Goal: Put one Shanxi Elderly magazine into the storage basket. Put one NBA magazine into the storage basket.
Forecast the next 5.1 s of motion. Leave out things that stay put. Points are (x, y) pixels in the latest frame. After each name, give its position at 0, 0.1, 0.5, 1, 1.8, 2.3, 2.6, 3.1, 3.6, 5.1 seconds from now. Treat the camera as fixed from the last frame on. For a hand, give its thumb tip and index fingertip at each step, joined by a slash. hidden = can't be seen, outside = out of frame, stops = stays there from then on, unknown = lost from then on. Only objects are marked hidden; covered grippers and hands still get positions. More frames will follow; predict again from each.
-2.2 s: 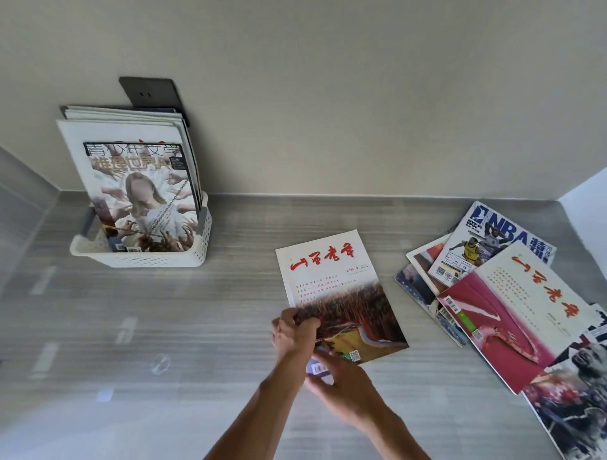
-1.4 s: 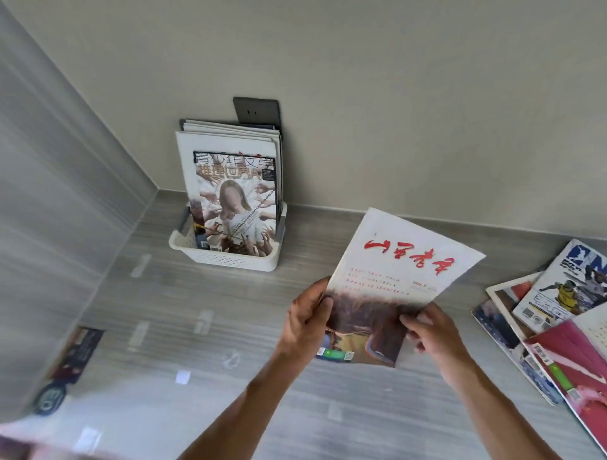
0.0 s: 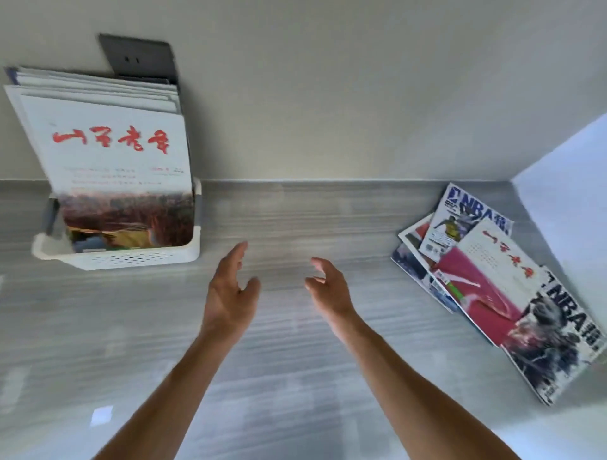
Shanxi Elderly magazine with pink and white cover: (489, 280) (489, 280) (489, 280) (405, 301) (275, 251) (115, 129) (128, 186) stops
NBA magazine with blue title: (459, 223) (459, 223) (459, 223) (459, 223) (459, 223) (459, 223) (459, 223) (459, 223) (459, 223) (341, 316)
left hand: (254, 278)/(247, 243) (301, 290)/(297, 257) (403, 307)/(403, 279) (396, 316)/(367, 287) (225, 286)/(234, 272) (16, 176)/(24, 167) (49, 218)/(63, 212) (214, 277)/(211, 244) (364, 314)/(352, 264) (303, 317)/(305, 318)
right hand: (307, 282)/(308, 260) (355, 289)/(356, 270) (452, 317)/(469, 288) (382, 393)/(381, 345) (323, 260)/(323, 251) (173, 146)/(172, 149) (168, 190)/(160, 179) (267, 261)/(267, 239) (446, 284)/(447, 266) (348, 348)/(354, 301)

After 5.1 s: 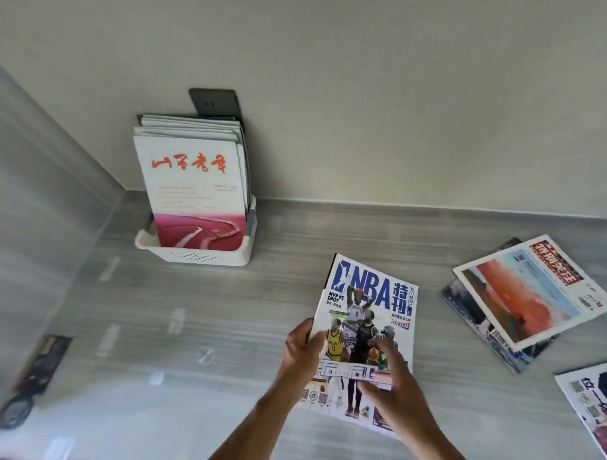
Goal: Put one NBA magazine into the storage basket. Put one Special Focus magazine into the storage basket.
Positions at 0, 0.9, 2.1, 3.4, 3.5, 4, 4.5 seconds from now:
NBA magazine with blue title: (360, 341) (200, 196) (193, 147) stops
Special Focus magazine with red and blue cover: (529, 290) (529, 290) (529, 290) (383, 317) (360, 301) (193, 176) (189, 206)
left hand: (320, 334)/(323, 335) (138, 209)/(149, 211) (415, 324)/(421, 285) (342, 309)/(350, 298) (319, 298)/(324, 286) (144, 195)/(148, 191) (150, 222)/(157, 221)
right hand: (358, 375)/(374, 329) (217, 194)/(214, 174) (470, 331)/(485, 300) (385, 346)/(393, 318) (366, 315)/(384, 293) (229, 184)/(217, 175) (216, 212)/(215, 205)

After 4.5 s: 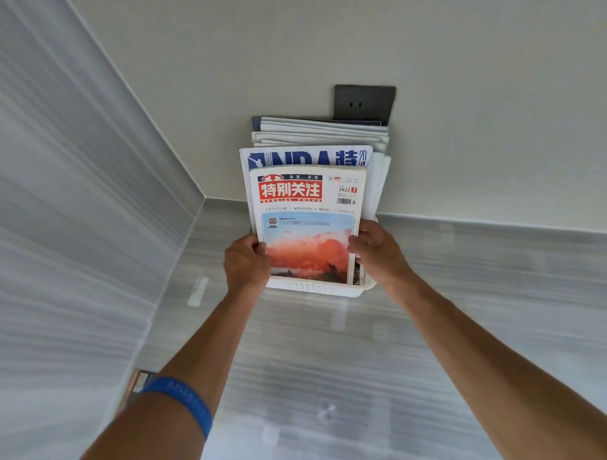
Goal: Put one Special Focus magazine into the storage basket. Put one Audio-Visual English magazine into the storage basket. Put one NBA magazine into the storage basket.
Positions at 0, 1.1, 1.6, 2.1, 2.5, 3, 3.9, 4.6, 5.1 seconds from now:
Special Focus magazine with red and blue cover: (307, 228) (321, 233) (321, 233) (321, 233) (321, 233) (321, 233) hidden hidden hidden
Audio-Visual English magazine with woman on cover: outside outside outside outside (505, 315) (310, 212) (286, 217) stops
left hand: (260, 244)/(265, 243) (581, 364)/(585, 313) (587, 410)/(563, 385) (596, 391)/(604, 373) (417, 345)/(426, 339) (265, 230)/(262, 235) (449, 340)/(444, 296) outside outside
right hand: (349, 239)/(345, 229) outside outside outside (532, 333)/(539, 333) (372, 228)/(363, 220) (504, 350)/(502, 309) outside outside

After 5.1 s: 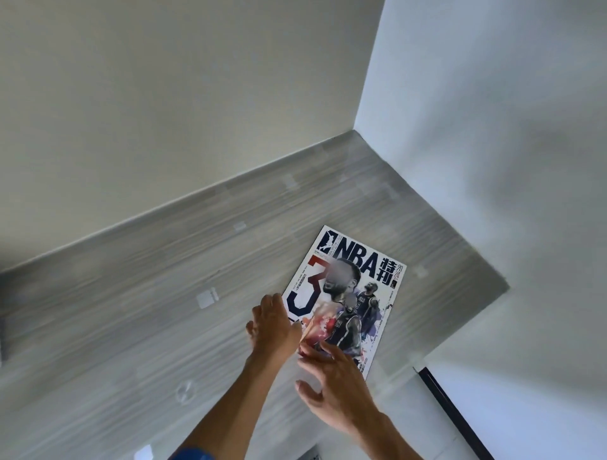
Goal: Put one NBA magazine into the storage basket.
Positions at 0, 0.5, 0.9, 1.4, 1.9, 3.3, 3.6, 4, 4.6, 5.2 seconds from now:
NBA magazine with large number 3: (341, 299) (328, 292) (131, 348) outside outside outside outside outside outside outside
left hand: (293, 319)/(281, 293) (264, 300)/(275, 296) (2, 415)/(26, 390) outside outside outside outside outside outside outside
right hand: (296, 375)/(296, 352) (278, 351)/(268, 333) (141, 336)/(177, 305) outside outside (7, 430)/outside outside outside outside outside

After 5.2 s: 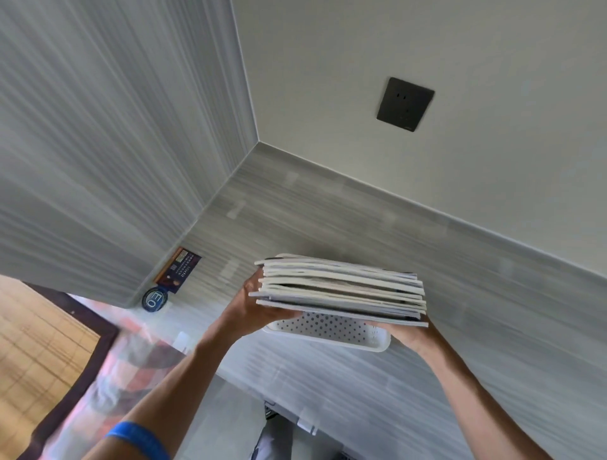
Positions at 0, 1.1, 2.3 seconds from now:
NBA magazine with large number 3: (337, 314) (145, 259) (154, 250)
white perforated storage basket: (327, 332) (167, 291) (176, 284)
left hand: (296, 311)/(289, 277) (145, 298)/(120, 288) (138, 308)/(132, 304)
right hand: (359, 313)/(362, 289) (175, 238)/(165, 224) (222, 247)/(222, 230)

